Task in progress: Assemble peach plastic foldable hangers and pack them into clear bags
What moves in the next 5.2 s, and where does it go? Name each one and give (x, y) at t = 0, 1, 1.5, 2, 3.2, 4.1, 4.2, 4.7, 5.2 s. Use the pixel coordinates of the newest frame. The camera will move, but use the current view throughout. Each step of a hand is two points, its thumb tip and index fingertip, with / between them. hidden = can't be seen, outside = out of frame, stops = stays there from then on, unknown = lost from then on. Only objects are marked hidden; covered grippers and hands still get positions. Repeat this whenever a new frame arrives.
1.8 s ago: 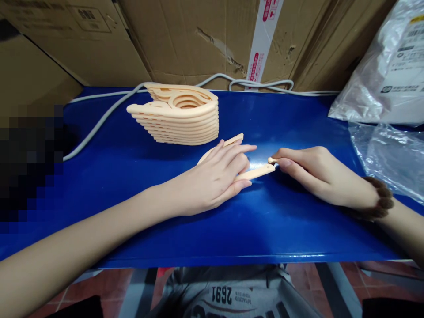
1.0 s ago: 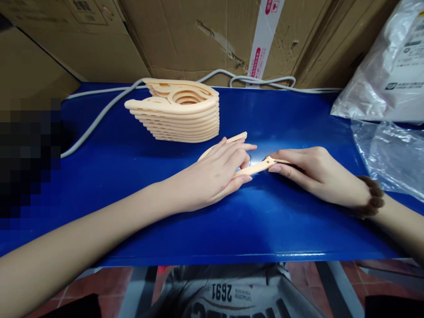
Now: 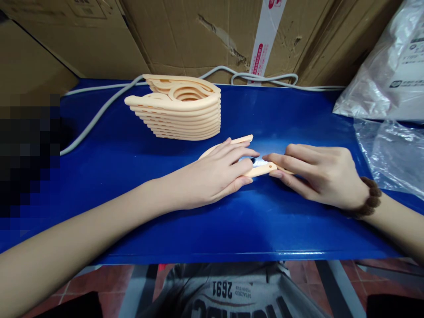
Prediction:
peach foldable hanger: (245, 163) (247, 167) (248, 171) (244, 179) (244, 178) (245, 177) (245, 177) (245, 178) (242, 180)
left hand: (249, 179)/(250, 177) (249, 183)/(250, 181) (252, 190)/(245, 185) (240, 171)/(255, 153) (241, 169)/(251, 149) (241, 168)/(252, 151) (242, 168)/(252, 151) (244, 167)/(252, 151) (244, 164)/(249, 150)
right hand: (275, 171)/(268, 161) (270, 178)/(263, 173) (269, 188)/(269, 185) (264, 222)/(262, 186) (268, 204)/(279, 204) (268, 207)/(273, 206) (266, 209)/(273, 204) (265, 182)/(280, 170) (258, 222)/(265, 199)

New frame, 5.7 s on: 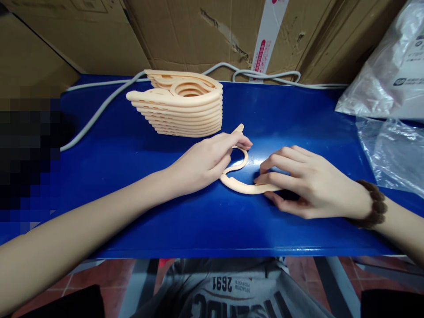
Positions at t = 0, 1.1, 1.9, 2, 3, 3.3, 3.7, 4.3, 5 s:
peach foldable hanger: (238, 170) (242, 166) (254, 166) (254, 166) (220, 101) (184, 77) (183, 80) (183, 85) (180, 83)
left hand: (228, 152)/(251, 147) (238, 151)/(252, 150) (243, 180)/(260, 140) (244, 181)/(260, 138) (208, 140)/(231, 22) (164, 102)/(172, 13) (166, 92)/(173, 28) (166, 104)/(175, 37) (161, 65)/(160, 56)
right hand: (268, 189)/(260, 186) (272, 163)/(267, 160) (265, 201)/(251, 161) (265, 198)/(252, 161) (275, 163)/(265, 142) (273, 167)/(263, 143) stops

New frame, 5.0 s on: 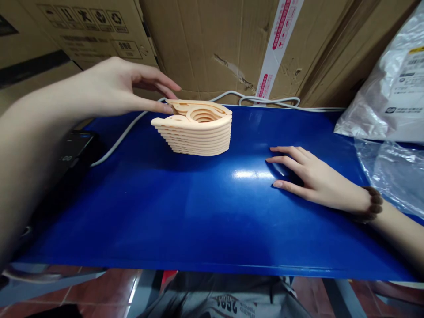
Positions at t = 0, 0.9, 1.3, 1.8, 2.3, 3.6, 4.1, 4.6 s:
peach foldable hanger: (195, 114) (195, 114) (195, 114) (196, 113) (228, 105) (251, 100) (252, 100) (236, 99)
stack of peach folded hangers: (197, 133) (197, 133) (196, 134) (197, 133) (226, 125) (248, 120) (248, 120) (233, 119)
left hand: (185, 109)/(180, 94) (161, 130)/(158, 91) unknown
right hand: (274, 185)/(266, 162) (268, 182)/(262, 155) (220, 163)/(224, 123) (220, 153)/(221, 126) (241, 145)/(243, 115) unknown

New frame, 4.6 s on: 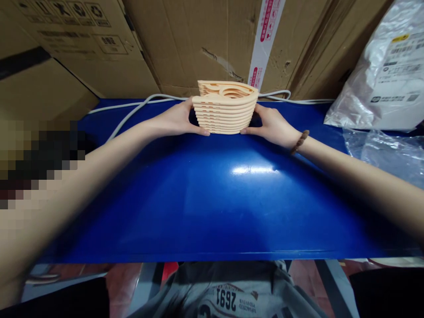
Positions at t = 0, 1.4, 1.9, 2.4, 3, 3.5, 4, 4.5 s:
peach foldable hanger: (225, 92) (176, 94) stops
stack of peach folded hangers: (224, 113) (178, 115) stops
clear plastic bag: (386, 156) (386, 156) (364, 150) (345, 144) (270, 163) (269, 164) (264, 167) (261, 166)
left hand: (212, 136)/(215, 102) (226, 165)/(219, 150) (242, 167)/(243, 148) (225, 146)/(231, 121) (210, 140)/(214, 138) (212, 138)/(214, 137) (219, 181)/(219, 141) (219, 190)/(216, 134)

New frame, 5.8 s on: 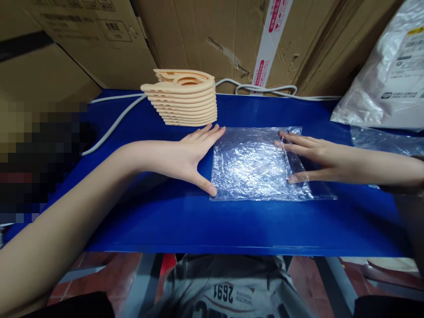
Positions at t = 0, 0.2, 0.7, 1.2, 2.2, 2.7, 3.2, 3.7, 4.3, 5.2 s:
peach foldable hanger: (181, 81) (181, 81) (181, 81) (203, 70) (275, 130) (297, 148) (268, 149) (247, 145) (244, 144) (243, 143)
left hand: (217, 192)/(223, 128) (216, 153)/(219, 95) (189, 77)/(179, 55) (211, 106)/(199, 34) (213, 185)/(220, 119) (207, 178)/(215, 125) (209, 182)/(218, 127) (211, 181)/(218, 127) (210, 182)/(220, 126) (231, 156)/(231, 124)
right hand: (292, 180)/(273, 143) (289, 180)/(271, 140) (287, 176)/(272, 138) (296, 137)/(288, 134) unknown

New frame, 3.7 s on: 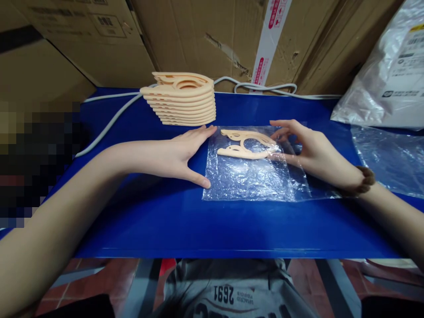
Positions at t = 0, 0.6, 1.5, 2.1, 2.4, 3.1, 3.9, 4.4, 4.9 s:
peach foldable hanger: (180, 84) (180, 84) (180, 84) (180, 84) (180, 84) (180, 85) (259, 145) (256, 148) (257, 150)
clear plastic bag: (262, 164) (261, 165) (261, 165) (261, 164) (262, 165) (263, 182) stops
left hand: (210, 183)/(217, 127) (209, 183)/(219, 126) (231, 157)/(230, 123) (229, 151)/(229, 122) (228, 151)/(230, 122) (179, 97)/(174, 64) (255, 170)/(266, 119) (250, 175)/(264, 122) (252, 176)/(260, 123)
right hand: (270, 156)/(269, 123) (273, 150)/(271, 126) (273, 148)/(272, 125) (272, 148)/(271, 126) (277, 148)/(275, 124) (291, 138)/(289, 117) (287, 148)/(279, 121) (281, 150)/(274, 127) (279, 162)/(276, 122)

